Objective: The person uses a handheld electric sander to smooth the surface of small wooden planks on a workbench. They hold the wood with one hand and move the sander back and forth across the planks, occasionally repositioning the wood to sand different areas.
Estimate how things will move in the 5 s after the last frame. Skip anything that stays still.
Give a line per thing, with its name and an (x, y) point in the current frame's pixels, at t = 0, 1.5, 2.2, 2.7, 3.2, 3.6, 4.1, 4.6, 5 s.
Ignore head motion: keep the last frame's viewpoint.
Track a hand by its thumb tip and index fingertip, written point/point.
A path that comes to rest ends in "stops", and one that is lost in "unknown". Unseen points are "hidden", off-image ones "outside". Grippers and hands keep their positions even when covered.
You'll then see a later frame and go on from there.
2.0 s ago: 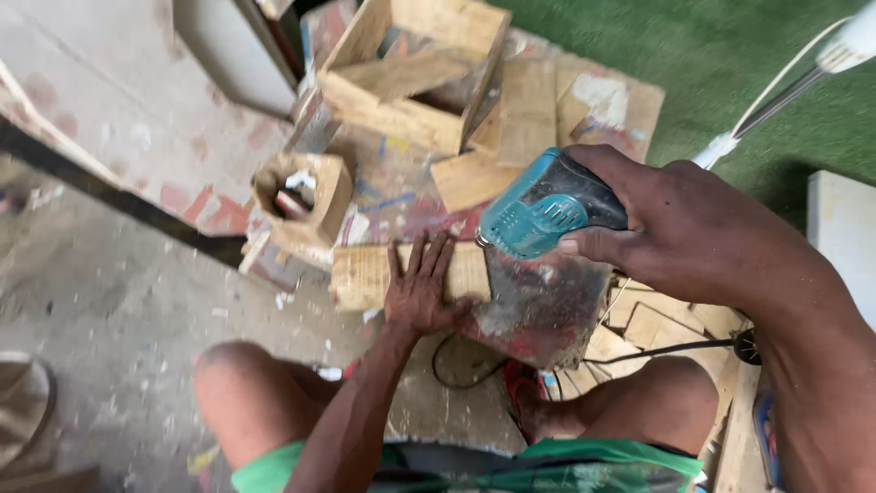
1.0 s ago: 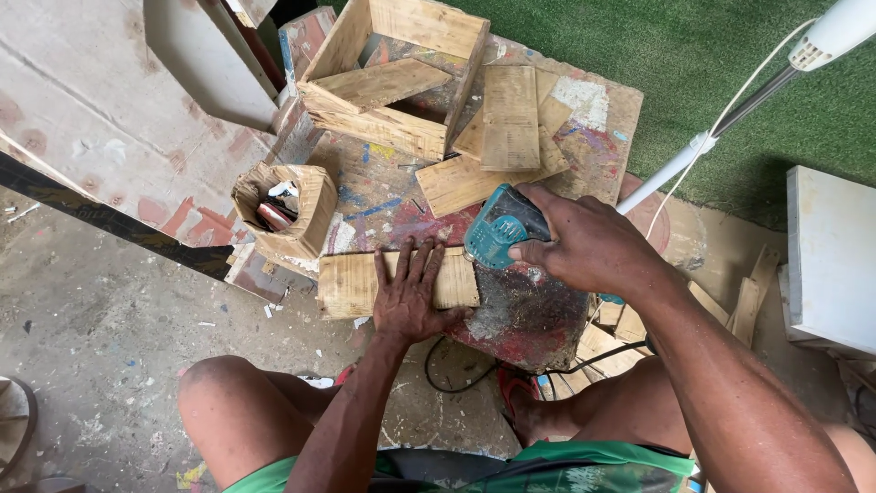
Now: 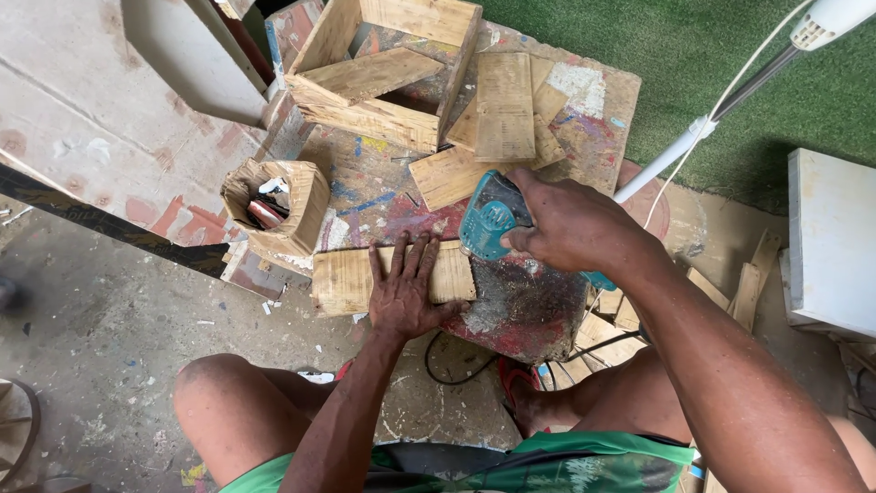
teal and black handheld power tool: (495, 216) (490, 222) (501, 214) (498, 230) (497, 231) (490, 233) (485, 232) stops
right hand: (510, 237)/(508, 176) (505, 239)/(503, 184) (516, 251)/(510, 181) (510, 250)/(506, 190) (507, 251)/(508, 193) (503, 254)/(502, 196) (499, 256)/(502, 204) (503, 254)/(503, 205) (495, 258)/(496, 206)

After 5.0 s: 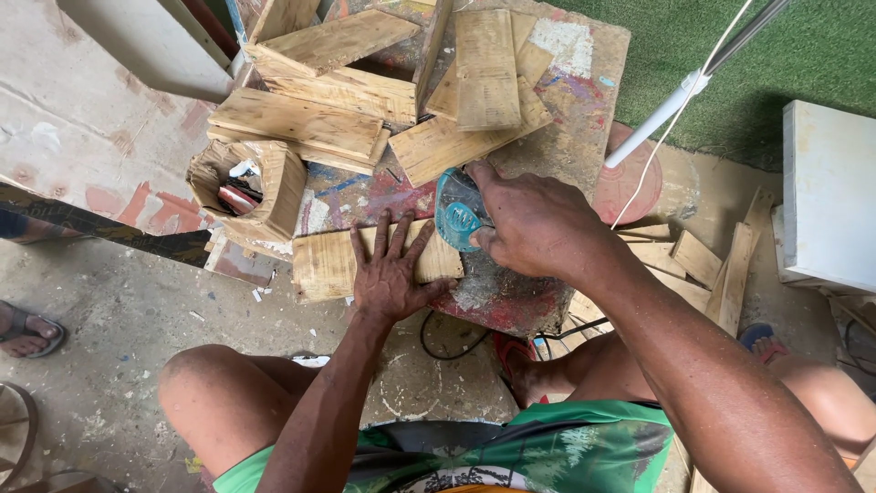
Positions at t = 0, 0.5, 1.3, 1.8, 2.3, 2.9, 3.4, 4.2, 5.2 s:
teal and black handheld power tool: (463, 211) (461, 209) (547, 257) (548, 256) (552, 243) (492, 213) (497, 208) (508, 217) (487, 209)
small pale wooden plank: (376, 260) (378, 258) (395, 238) (405, 261) (383, 249) (378, 250) (379, 251) (377, 264) (376, 263)
left hand: (451, 283)/(432, 221) (451, 285)/(433, 223) (410, 193)/(332, 168) (407, 309)/(429, 236) (408, 292)/(418, 234) (428, 291)/(433, 223) (439, 290)/(436, 225) (444, 270)/(429, 225) (443, 239)/(425, 228)
right hand: (479, 232)/(478, 176) (485, 242)/(471, 177) (556, 288)/(557, 219) (557, 285)/(556, 218) (578, 296)/(560, 203) (505, 237)/(507, 170) (509, 227)/(517, 158) (518, 246)/(521, 174) (492, 231)/(498, 165)

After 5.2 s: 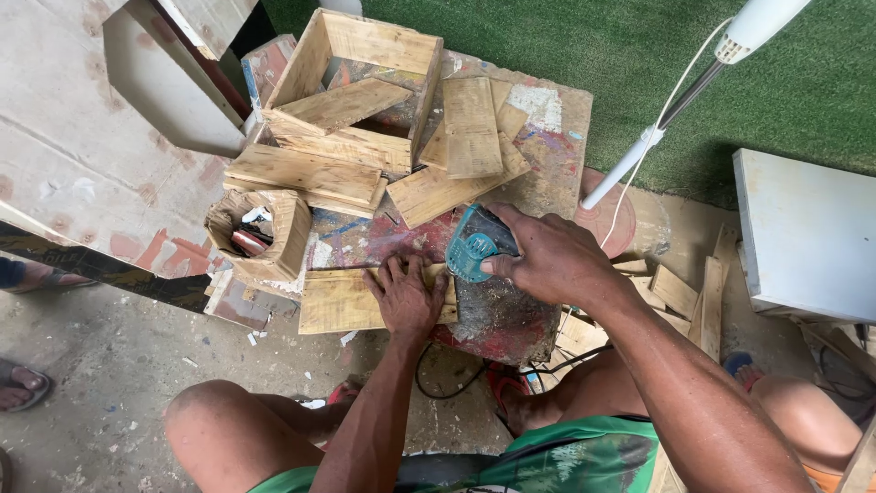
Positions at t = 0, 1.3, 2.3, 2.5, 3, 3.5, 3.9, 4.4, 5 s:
teal and black handheld power tool: (480, 242) (477, 241) (467, 242) (468, 241) (469, 243) (466, 250) (471, 231) (478, 248) (475, 263)
left hand: (439, 274)/(422, 265) (442, 273)/(421, 259) (438, 280)/(423, 276) (437, 281)/(423, 275) (436, 280)/(423, 272) (444, 313)/(433, 271) (448, 316)/(432, 264) (433, 315)/(428, 261) (443, 293)/(426, 262)
right hand: (486, 260)/(487, 205) (484, 256)/(485, 204) (485, 263)/(481, 200) (485, 263)/(483, 200) (486, 262)/(482, 206) (482, 267)/(477, 214) (486, 257)/(476, 203) (493, 271)/(488, 206) (488, 284)/(481, 225)

